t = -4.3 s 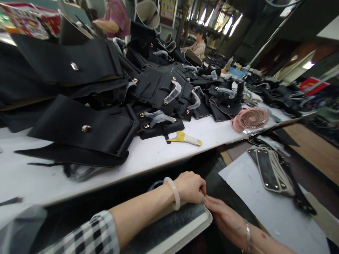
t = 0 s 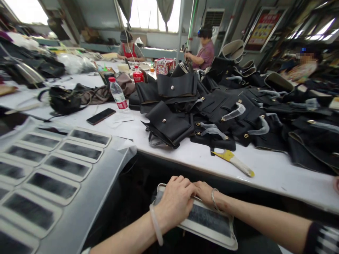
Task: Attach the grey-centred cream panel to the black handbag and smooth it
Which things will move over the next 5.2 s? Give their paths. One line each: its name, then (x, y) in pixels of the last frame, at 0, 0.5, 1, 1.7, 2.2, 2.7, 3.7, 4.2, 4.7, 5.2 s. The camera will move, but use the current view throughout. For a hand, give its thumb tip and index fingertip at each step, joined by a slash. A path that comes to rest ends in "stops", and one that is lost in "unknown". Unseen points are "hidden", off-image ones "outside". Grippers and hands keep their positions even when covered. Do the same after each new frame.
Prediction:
grey-centred cream panel: (197, 215) (195, 216) (188, 211) (181, 211) (187, 214) (183, 215) (190, 212) (188, 211) (183, 210) (188, 210)
black handbag: (188, 238) (184, 236) (168, 218) (159, 214) (176, 232) (172, 233) (188, 246) (192, 197) (186, 197) outside
left hand: (190, 197)/(192, 199) (177, 189)/(181, 191) (169, 188)/(168, 194) (168, 185)/(168, 190) (172, 194)/(171, 191) (173, 193)/(168, 193) (211, 241)/(209, 234) (214, 233)/(211, 238) (213, 228)/(211, 234) (207, 232)/(209, 240)
right hand: (185, 189)/(189, 194) (183, 180)/(185, 193) unknown

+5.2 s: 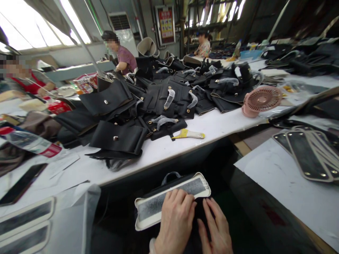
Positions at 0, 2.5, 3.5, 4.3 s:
grey-centred cream panel: (171, 199) (169, 198) (177, 190) (172, 201)
black handbag: (195, 222) (153, 229) (174, 183) (178, 221)
yellow and white scraper: (189, 135) (189, 135) (189, 135) (205, 162)
right hand: (202, 222)/(205, 204) (167, 240)/(159, 227) (207, 147)/(208, 145) (207, 159)/(211, 163)

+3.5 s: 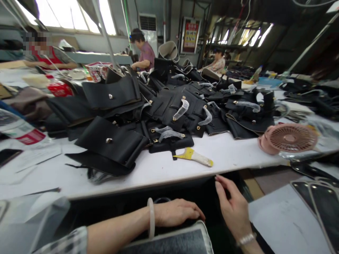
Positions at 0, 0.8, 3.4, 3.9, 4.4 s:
grey-centred cream panel: (167, 245) outside outside outside (163, 250)
black handbag: (164, 229) outside outside outside (151, 236)
yellow and white scraper: (194, 157) (207, 197) hidden hidden (223, 190)
left hand: (197, 215)/(209, 222) (201, 217)/(208, 227) (201, 225)/(208, 236) (202, 222)/(207, 235) (195, 244)/(207, 230)
right hand: (215, 183)/(215, 178) (210, 195)/(215, 202) unknown

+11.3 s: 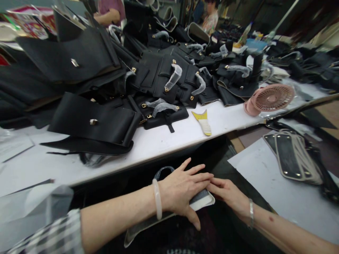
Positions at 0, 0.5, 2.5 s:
grey-centred cream panel: (169, 213) (180, 200) (174, 204)
black handbag: (172, 233) (182, 236) (189, 213)
left hand: (202, 225)/(218, 183) (192, 224)/(202, 180) (216, 193)/(214, 190)
right hand: (205, 182)/(198, 180) (209, 181)/(201, 176) (223, 146)/(222, 141)

